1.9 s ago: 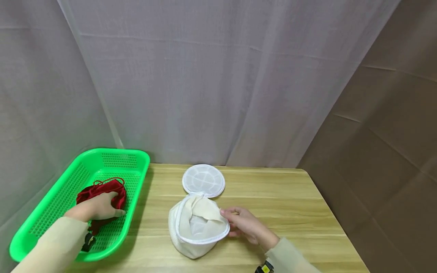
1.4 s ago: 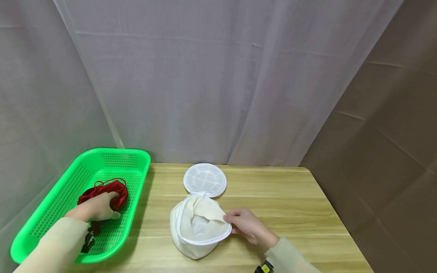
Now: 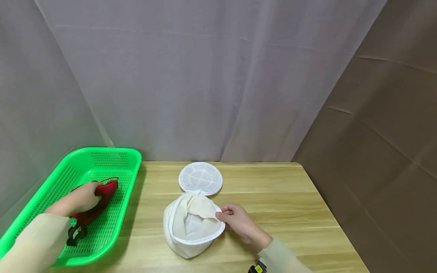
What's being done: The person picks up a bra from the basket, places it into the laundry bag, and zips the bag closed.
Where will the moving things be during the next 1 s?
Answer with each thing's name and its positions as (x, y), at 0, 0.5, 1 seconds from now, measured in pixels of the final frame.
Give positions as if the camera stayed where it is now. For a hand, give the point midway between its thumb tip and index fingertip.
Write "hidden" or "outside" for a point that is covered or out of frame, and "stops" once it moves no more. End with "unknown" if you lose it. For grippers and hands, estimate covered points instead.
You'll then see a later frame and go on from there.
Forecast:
red bra: (101, 199) (104, 192) (110, 181)
left hand: (112, 192) (110, 177) (110, 167)

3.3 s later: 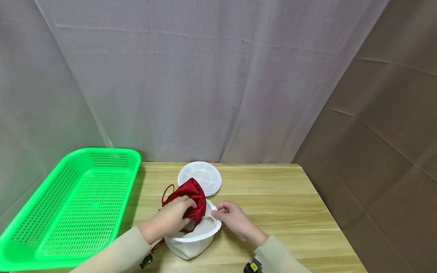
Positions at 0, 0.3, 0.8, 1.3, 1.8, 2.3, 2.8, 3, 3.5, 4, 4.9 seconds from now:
red bra: hidden (191, 201) (190, 198) (191, 194) (199, 213) (198, 218) (192, 213) (192, 214) (187, 213) stops
white mesh laundry bag with lid: hidden (196, 229) (193, 226) (193, 225) (194, 229) (195, 229) (198, 229) (199, 230) (198, 230) (197, 231) (205, 219)

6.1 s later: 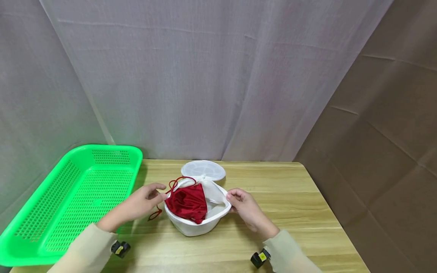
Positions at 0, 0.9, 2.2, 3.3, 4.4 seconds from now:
red bra: (187, 202) (187, 204) (197, 206) (188, 205) (189, 204)
left hand: (175, 192) (165, 194) (203, 199) (185, 182) (182, 192)

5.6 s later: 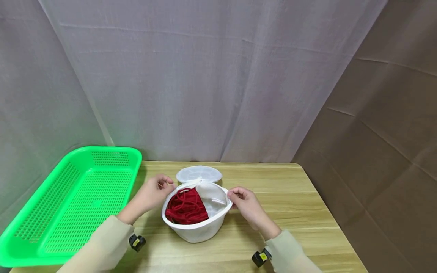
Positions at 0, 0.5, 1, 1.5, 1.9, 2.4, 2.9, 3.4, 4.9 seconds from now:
left hand: (183, 185) (187, 174) (188, 180) (189, 181) (186, 177) (186, 178) (183, 176) (183, 172) (182, 200)

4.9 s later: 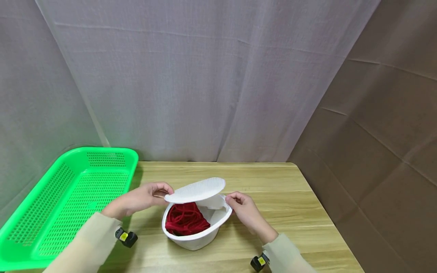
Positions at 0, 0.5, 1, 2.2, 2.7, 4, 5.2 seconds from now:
white mesh laundry bag with lid: (199, 215) (197, 215) (196, 214) (195, 221) (195, 219) (193, 224) (190, 222)
left hand: (180, 200) (181, 195) (183, 193) (192, 199) (194, 192) (197, 193) (193, 190)
right hand: (233, 198) (232, 197) (232, 195) (228, 205) (226, 194) (217, 192) (221, 193)

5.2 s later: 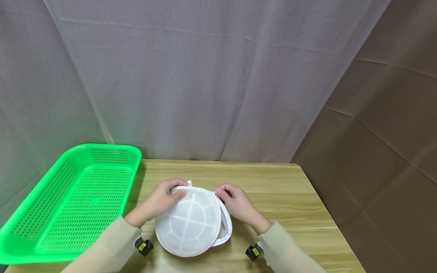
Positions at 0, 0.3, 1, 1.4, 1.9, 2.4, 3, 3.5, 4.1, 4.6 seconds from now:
white mesh laundry bag with lid: (192, 221) (190, 220) (189, 217) (190, 218) (191, 222) (190, 226) (187, 225) (186, 225) (185, 221) (184, 217)
left hand: (195, 189) (192, 189) (189, 186) (188, 187) (199, 188) (202, 191) (199, 190) (196, 190) (191, 186) (187, 182)

